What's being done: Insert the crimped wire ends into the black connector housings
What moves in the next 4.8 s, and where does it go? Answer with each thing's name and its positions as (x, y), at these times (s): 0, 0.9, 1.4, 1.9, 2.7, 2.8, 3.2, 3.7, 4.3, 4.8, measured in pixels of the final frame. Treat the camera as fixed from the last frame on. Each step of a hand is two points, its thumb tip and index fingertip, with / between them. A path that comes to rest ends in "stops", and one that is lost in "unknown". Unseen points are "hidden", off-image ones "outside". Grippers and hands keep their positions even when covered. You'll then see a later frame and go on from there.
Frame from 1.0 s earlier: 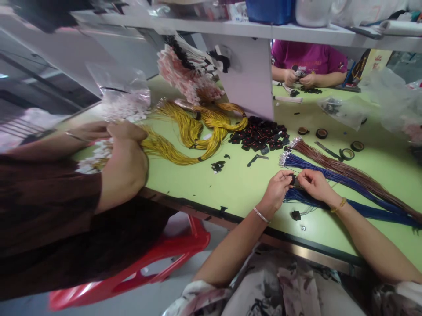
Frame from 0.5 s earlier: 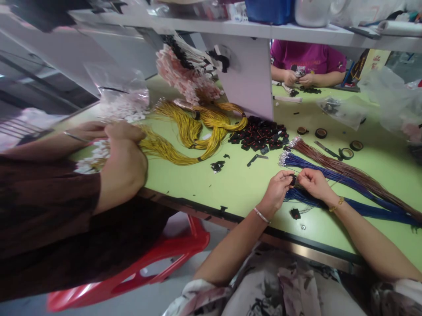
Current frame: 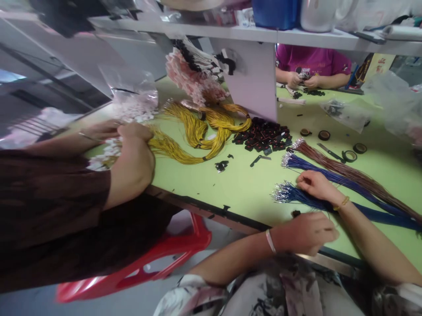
black connector housing: (295, 192) (295, 224) stops
black connector housing: hidden hidden (256, 167) (266, 171) (286, 179) (286, 180) (286, 182) (286, 185) (286, 181) (287, 181)
teal-blue crimped wire: hidden hidden hidden hidden (333, 189) (333, 189) (333, 189) (333, 190) (325, 197) hidden
left hand: (325, 239)/(335, 241) (264, 168)/(269, 155) (258, 170)/(260, 166) unknown
right hand: (299, 185)/(301, 186) (294, 181)/(295, 184) (289, 180)/(289, 183) (290, 181)/(292, 183) (293, 186)/(294, 189) (293, 187)/(294, 190) (292, 187)/(292, 190) (292, 185)/(294, 190) (295, 169)/(295, 171) (296, 178)/(298, 181)

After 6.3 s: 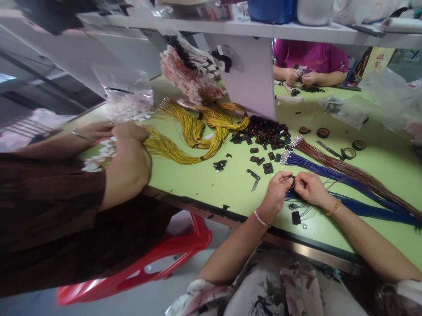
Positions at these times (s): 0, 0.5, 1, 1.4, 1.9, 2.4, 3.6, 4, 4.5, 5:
black connector housing: (268, 168) (268, 168) (268, 168) (268, 168) (268, 168) (268, 168) (267, 169) (284, 173) stops
dark blue crimped wire: (343, 184) (329, 183) hidden hidden hidden hidden hidden hidden hidden hidden
brown crimped wire: hidden (359, 176) (354, 174) (345, 181) (346, 182) (346, 183) hidden hidden hidden hidden
left hand: (295, 179)/(292, 175) (296, 175)/(294, 172) (293, 174)/(292, 171) (291, 175)/(290, 170) (293, 175)/(291, 171) (297, 178)/(295, 174) (275, 172)/(273, 167) (285, 172)/(285, 168) (284, 172)/(281, 168) (287, 172)/(285, 168)
right hand: (297, 182)/(299, 187) (307, 150)/(308, 153) (295, 159)/(296, 163) (302, 175)/(303, 179) (302, 176)/(303, 181) (300, 179)/(304, 183) (299, 182)/(301, 184) (293, 181)/(293, 178) (293, 181)/(296, 184) (296, 184)/(297, 185)

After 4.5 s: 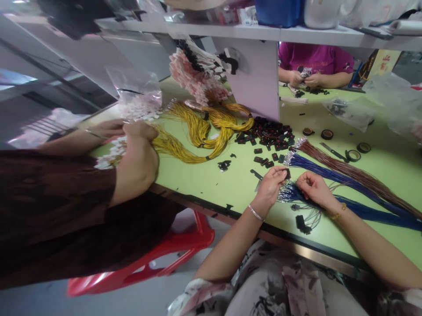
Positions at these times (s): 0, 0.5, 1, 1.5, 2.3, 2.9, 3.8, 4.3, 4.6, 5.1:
black connector housing: (287, 174) (289, 174) (291, 178) (292, 181) (299, 178) stops
teal-blue crimped wire: (338, 189) (339, 188) (338, 188) (338, 188) (332, 195) (329, 194) hidden hidden hidden hidden
dark blue crimped wire: hidden hidden hidden hidden (357, 185) (354, 185) (348, 187) (348, 187) (349, 188) (336, 189)
left hand: (288, 173)/(285, 169) (290, 173)/(289, 169) (291, 175)/(292, 173) (295, 178)/(291, 178) (301, 175)/(299, 173) (298, 176)/(296, 173) (297, 176)/(296, 173) (301, 179)/(297, 175) stops
right hand: (296, 182)/(299, 185) (299, 185)/(300, 186) (299, 185)/(300, 188) (297, 185)/(297, 188) (312, 162)/(314, 164) (300, 162)/(300, 164) (304, 181)/(307, 187) (303, 181)/(306, 187) (302, 184)/(305, 189) (315, 151)/(315, 153)

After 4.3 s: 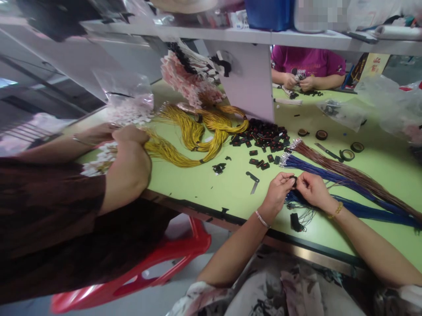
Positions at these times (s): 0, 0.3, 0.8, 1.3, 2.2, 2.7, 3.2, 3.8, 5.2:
black connector housing: (293, 181) (294, 181) (294, 181) (298, 182) (294, 180) (294, 180) (295, 182) hidden (328, 235)
black connector housing: (265, 166) (265, 166) (265, 166) (265, 166) (265, 166) (265, 166) (265, 166) (265, 166) (280, 178)
dark blue crimped wire: (343, 187) (343, 187) (331, 189) hidden hidden hidden hidden hidden hidden
brown crimped wire: hidden hidden (362, 178) (359, 176) (350, 183) (348, 182) (349, 182) hidden hidden
left hand: (296, 180)/(292, 176) (297, 180)/(293, 177) (296, 178)/(293, 176) (300, 179)/(298, 177) (295, 177)/(294, 175) (295, 177)/(293, 175) (297, 178)/(294, 176) (344, 251)/(352, 250) (280, 172)/(280, 167)
right hand: (299, 183)/(302, 188) (298, 185)/(301, 190) (310, 152)/(310, 154) (298, 147)/(300, 151) (304, 181)/(306, 184) (303, 180)/(305, 183) (301, 182)/(303, 187) (303, 188)/(303, 191) (308, 169)/(308, 171)

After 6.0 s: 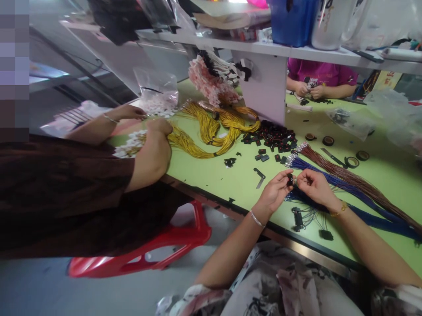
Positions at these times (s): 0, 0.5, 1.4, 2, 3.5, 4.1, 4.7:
teal-blue crimped wire: (342, 193) (341, 194) (331, 200) hidden hidden hidden hidden
dark blue crimped wire: hidden hidden (354, 190) (352, 189) (345, 190) (334, 193) hidden
left hand: (290, 179)/(292, 171) (290, 179)/(292, 174) (296, 180)/(294, 177) (299, 179)/(297, 175) stops
right hand: (298, 182)/(299, 184) (299, 185)/(299, 187) (303, 168)/(303, 171) (299, 160)/(300, 163) (301, 184)/(301, 187) (312, 151)/(312, 154) (314, 148)/(314, 152)

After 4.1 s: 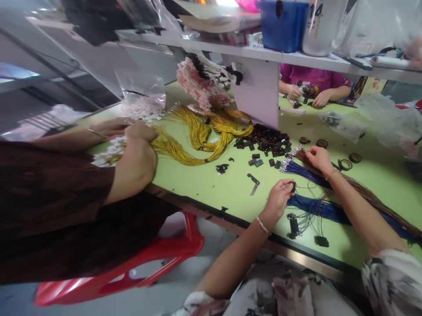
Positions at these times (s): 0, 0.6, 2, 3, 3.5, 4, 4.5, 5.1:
black connector housing: (293, 187) (293, 188) (293, 188) (313, 221) (326, 243) stops
black connector housing: hidden hidden (259, 164) (259, 164) (259, 164) (262, 168) (261, 171) (279, 185)
stack of wired black connectors: (293, 226) (293, 226) (293, 226) (319, 234) (302, 235) stops
bundle of teal-blue crimped wires: (343, 216) (343, 216) (343, 216) (354, 207) (348, 211) stops
brown crimped wire: (361, 189) (361, 187) (347, 192) hidden hidden hidden hidden hidden
teal-blue crimped wire: hidden hidden hidden hidden hidden hidden (341, 198) (332, 198)
left hand: (295, 185)/(293, 182) (294, 186)/(293, 183) (294, 185)/(292, 181) (344, 261)/(345, 252) (282, 182)/(287, 177) (263, 173)/(265, 169) (265, 174)/(266, 170) (279, 185)/(281, 178)
right hand: (306, 154)/(307, 157) (309, 152)/(309, 156) (299, 188)/(300, 191) (300, 185)/(301, 184) (301, 188)/(302, 190) (301, 188)/(304, 191) (298, 187)/(302, 189) (286, 192)/(287, 193)

